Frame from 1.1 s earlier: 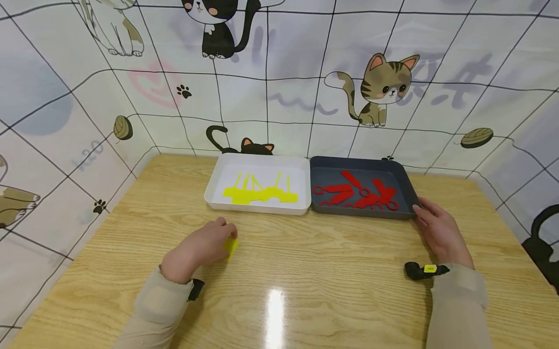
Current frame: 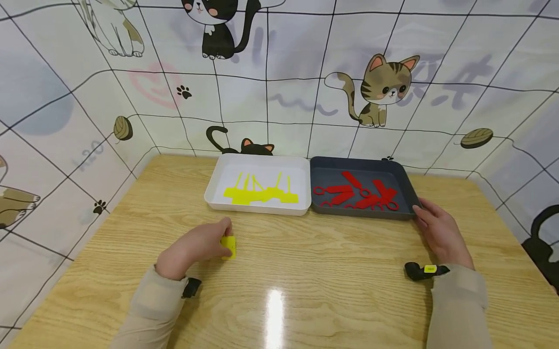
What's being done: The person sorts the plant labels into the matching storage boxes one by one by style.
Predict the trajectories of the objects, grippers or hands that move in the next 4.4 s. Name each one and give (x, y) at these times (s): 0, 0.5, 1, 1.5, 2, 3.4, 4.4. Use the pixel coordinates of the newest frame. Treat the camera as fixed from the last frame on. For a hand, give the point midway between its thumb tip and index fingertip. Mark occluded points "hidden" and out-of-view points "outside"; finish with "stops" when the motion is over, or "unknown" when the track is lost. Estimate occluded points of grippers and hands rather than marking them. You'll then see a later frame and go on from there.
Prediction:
yellow T-shaped plant label: (229, 245) (228, 239) (230, 237) (233, 224) (232, 212) (223, 181) (223, 180)
left hand: (233, 246) (231, 247) (232, 239) (237, 228) (231, 217) (234, 198) (241, 200)

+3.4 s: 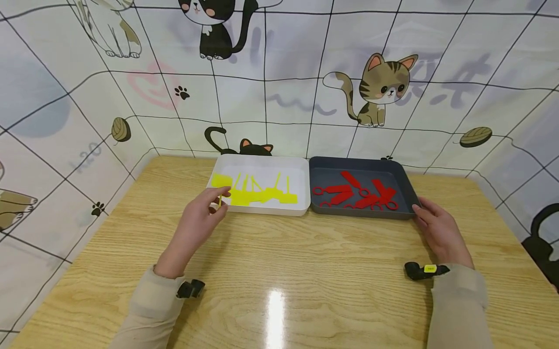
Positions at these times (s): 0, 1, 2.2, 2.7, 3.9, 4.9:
yellow T-shaped plant label: (222, 182) (222, 181) (249, 174) (258, 176) (258, 179) (270, 181)
left hand: (233, 199) (240, 201) (250, 194) (257, 193) (266, 199) (266, 200)

